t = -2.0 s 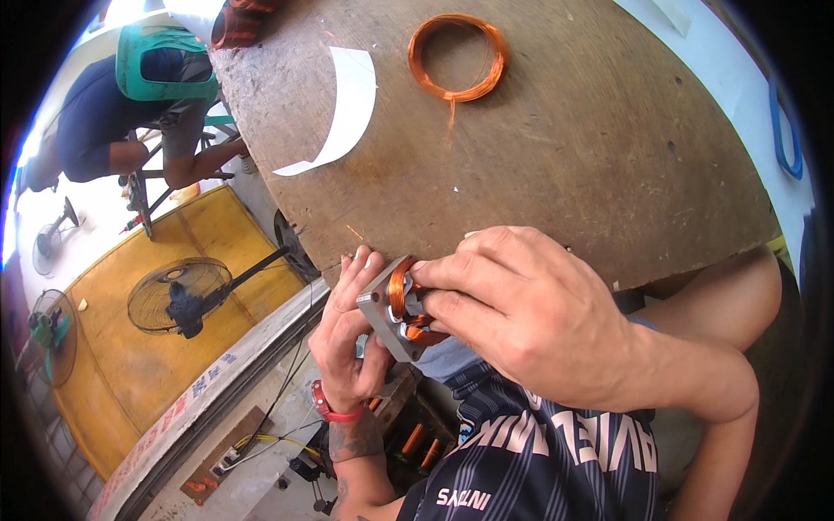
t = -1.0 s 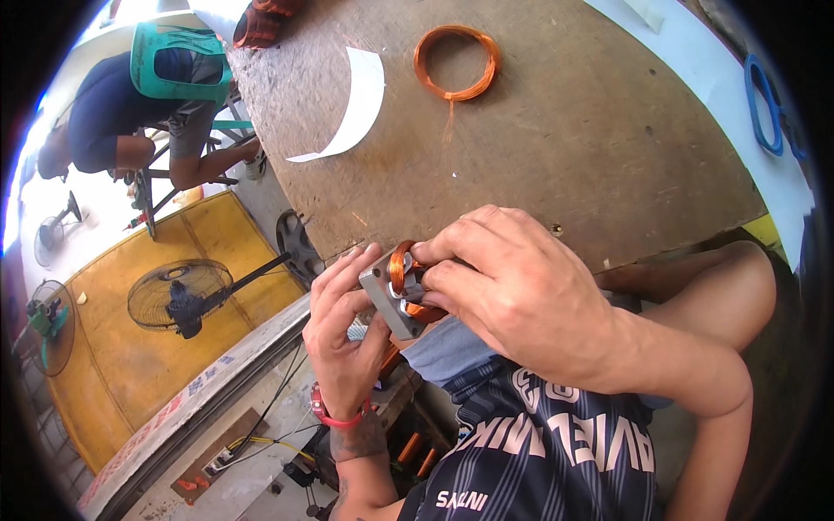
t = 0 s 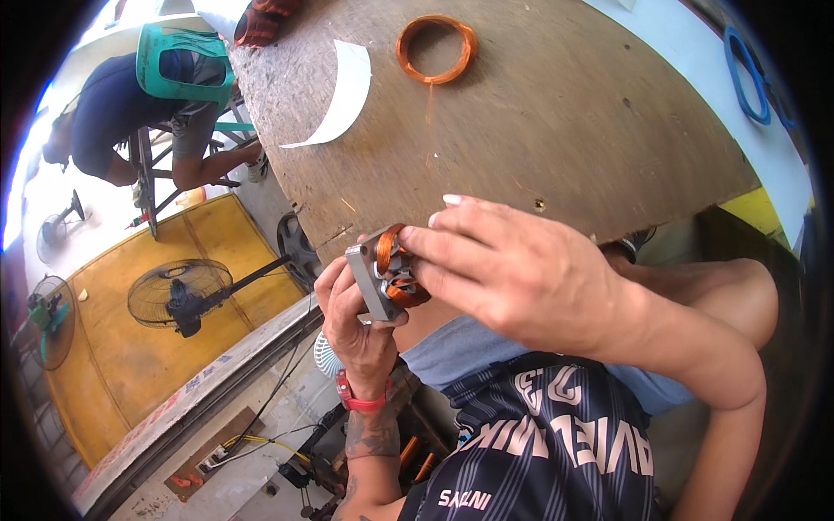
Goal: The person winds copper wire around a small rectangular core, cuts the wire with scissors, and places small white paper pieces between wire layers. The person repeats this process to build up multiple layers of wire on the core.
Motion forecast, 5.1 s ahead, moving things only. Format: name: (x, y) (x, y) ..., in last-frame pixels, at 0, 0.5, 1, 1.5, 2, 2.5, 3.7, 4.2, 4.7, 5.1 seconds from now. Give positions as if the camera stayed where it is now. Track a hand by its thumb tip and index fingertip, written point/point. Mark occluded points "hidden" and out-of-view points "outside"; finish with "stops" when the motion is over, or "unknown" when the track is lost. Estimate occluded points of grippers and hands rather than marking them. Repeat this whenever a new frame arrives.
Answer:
metal stator core with copper coils: (383, 276) (383, 255) (383, 264) (387, 261) (389, 246) (394, 249) (388, 248) (392, 238) (387, 249) (387, 248)
left hand: (417, 307)/(380, 276) (409, 290)/(375, 264) (411, 289)/(379, 266) (374, 290)/(347, 252) (356, 259)/(353, 232) (356, 252)/(356, 226) (357, 253)/(355, 234) stops
right hand: (457, 287)/(437, 266) (425, 273)/(420, 254) (431, 282)/(421, 265) (465, 283)/(439, 256) (433, 263)/(417, 244) (447, 261)/(435, 238) (442, 257)/(430, 231) (452, 237)/(451, 217) (436, 260)/(423, 244) (434, 262)/(427, 240)

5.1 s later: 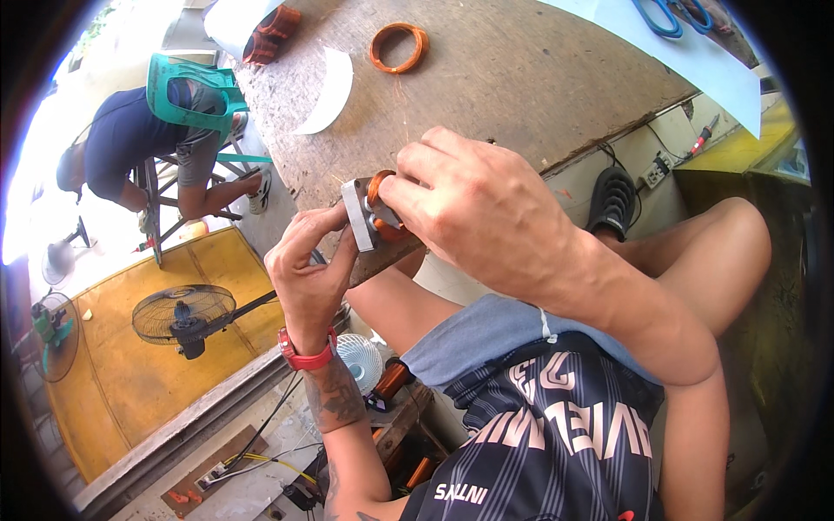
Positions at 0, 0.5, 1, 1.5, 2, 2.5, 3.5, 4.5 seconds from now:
left hand: (345, 229)/(344, 211) (348, 232)/(346, 205) (352, 219)/(351, 202) (355, 219)/(359, 204) (356, 221)/(353, 204) (356, 220)/(349, 206) (353, 219)/(348, 198) (348, 210)/(344, 193)
right hand: (410, 211)/(402, 191) (410, 212)/(407, 195) (403, 210)/(399, 194) (403, 204)/(402, 190) (395, 196)/(395, 183) (402, 197)/(393, 183) (389, 183)/(381, 161) (389, 189)/(377, 168)

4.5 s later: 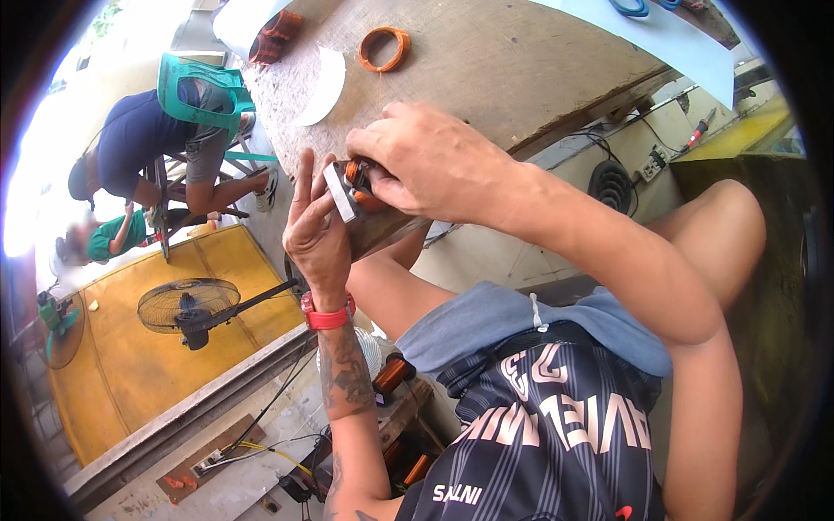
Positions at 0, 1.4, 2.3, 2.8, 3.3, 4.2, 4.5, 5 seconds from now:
metal stator core with copper coils: (352, 188) (352, 189) (354, 191) (359, 198) (361, 175) (374, 167) (363, 166) (363, 166)
small white paper strip: hidden hidden hidden hidden outside outside outside (499, 136)
left hand: (342, 196)/(338, 180) (338, 205)/(341, 190) (336, 229)/(322, 203) (388, 239)/(349, 210) (386, 212)/(358, 200) (379, 204)/(355, 188) (338, 218)/(314, 207) (498, 137)/(488, 121)
right hand: (376, 172)/(366, 153) (377, 175)/(374, 158) (409, 199)/(383, 176) (421, 229)/(396, 202) (428, 212)/(401, 179) outside outside (557, 34)/(550, 11)

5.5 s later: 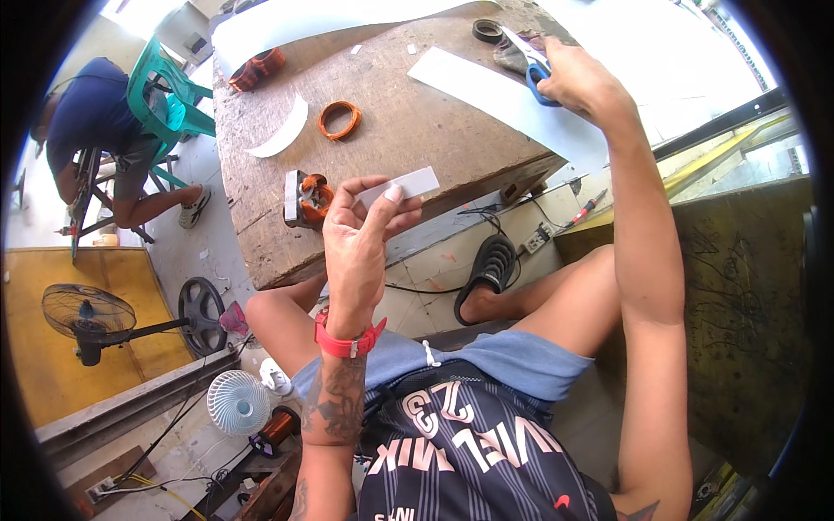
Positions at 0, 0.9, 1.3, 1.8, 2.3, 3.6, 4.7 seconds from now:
blue-handled scissors: (534, 63) (457, 227) (456, 227) (454, 223) (454, 224) (500, 207) (456, 226)
small white paper strip: (399, 189) (419, 159) (418, 160) (417, 160) (417, 160) (444, 237) (427, 160)
left hand: (391, 189)/(386, 177) (412, 160)/(404, 150) (411, 160)/(404, 151) (411, 160)/(403, 151) (411, 159)/(403, 150) (453, 254)/(433, 199) (409, 163)/(409, 153)
right hand: (547, 77)/(554, 58) (430, 255)/(443, 233) (428, 254)/(441, 233) (429, 251)/(441, 232) (427, 250)/(439, 233) (464, 234)/(463, 196) (430, 251)/(440, 235)

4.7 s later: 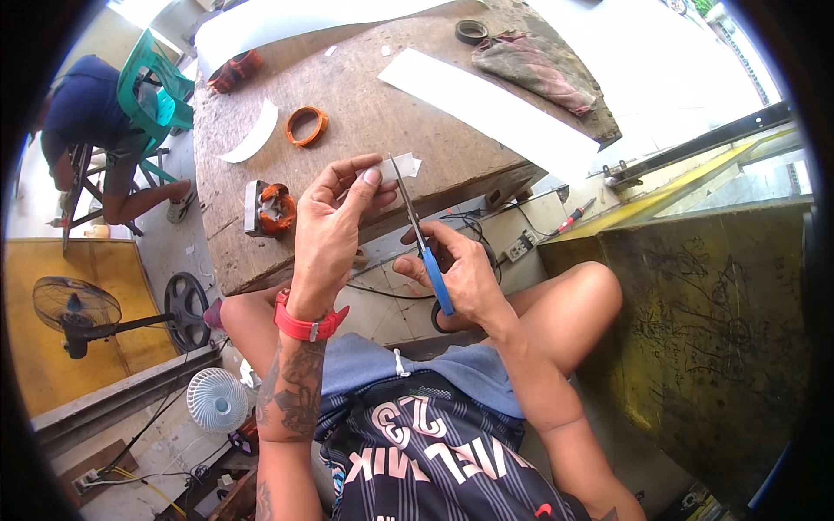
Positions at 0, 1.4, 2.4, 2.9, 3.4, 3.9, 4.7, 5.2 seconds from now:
blue-handled scissors: (420, 238) (418, 239) (427, 231) (516, 98) stops
small white paper strip: (388, 169) (385, 164) (378, 167) (379, 193) (366, 267) (367, 265) (356, 277) (354, 246)
left hand: (372, 171)/(376, 160) (373, 168)/(372, 161) (372, 168)/(371, 158) (368, 194)/(366, 171) (359, 284)/(350, 259) (359, 276)/(354, 258) (352, 292)/(347, 273) (244, 248)/(233, 231)
right hand: (392, 263)/(407, 245) (391, 270)/(409, 246) (401, 257)/(422, 229) (464, 130)/(471, 103) (377, 276)/(373, 255) (373, 273)/(373, 254) (365, 284)/(366, 263) (363, 258)/(365, 235)

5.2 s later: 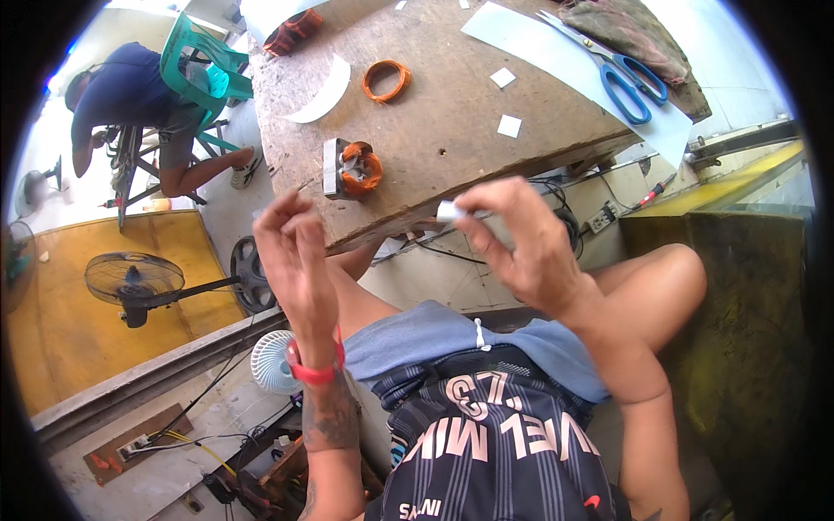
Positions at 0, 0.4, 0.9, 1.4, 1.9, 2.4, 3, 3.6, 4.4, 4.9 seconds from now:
metal stator core with copper coils: (351, 169) (339, 180) (344, 191) (332, 194) (343, 195) (345, 195) (345, 194) (347, 194) (346, 187) (353, 170)
small white paper strip: (450, 211) (394, 172) (407, 162) (419, 153) (471, 103) stops
left hand: (322, 213)/(308, 195) (325, 196)/(332, 195) (349, 222)/(337, 202) (346, 230)/(328, 207) (352, 230)/(340, 206) (349, 228)/(341, 210) (362, 232)/(347, 204) (366, 232)/(346, 205) (349, 222)/(341, 204) (333, 169)/(336, 186)
right hand: (460, 225)/(463, 200) (407, 181)/(399, 164) (369, 201)/(373, 182) (431, 153)/(440, 149) (407, 235)/(362, 206) (409, 233)/(375, 204) (389, 222)/(377, 200) (389, 220)/(377, 198) (394, 239)/(367, 209) (550, 59)/(556, 50)

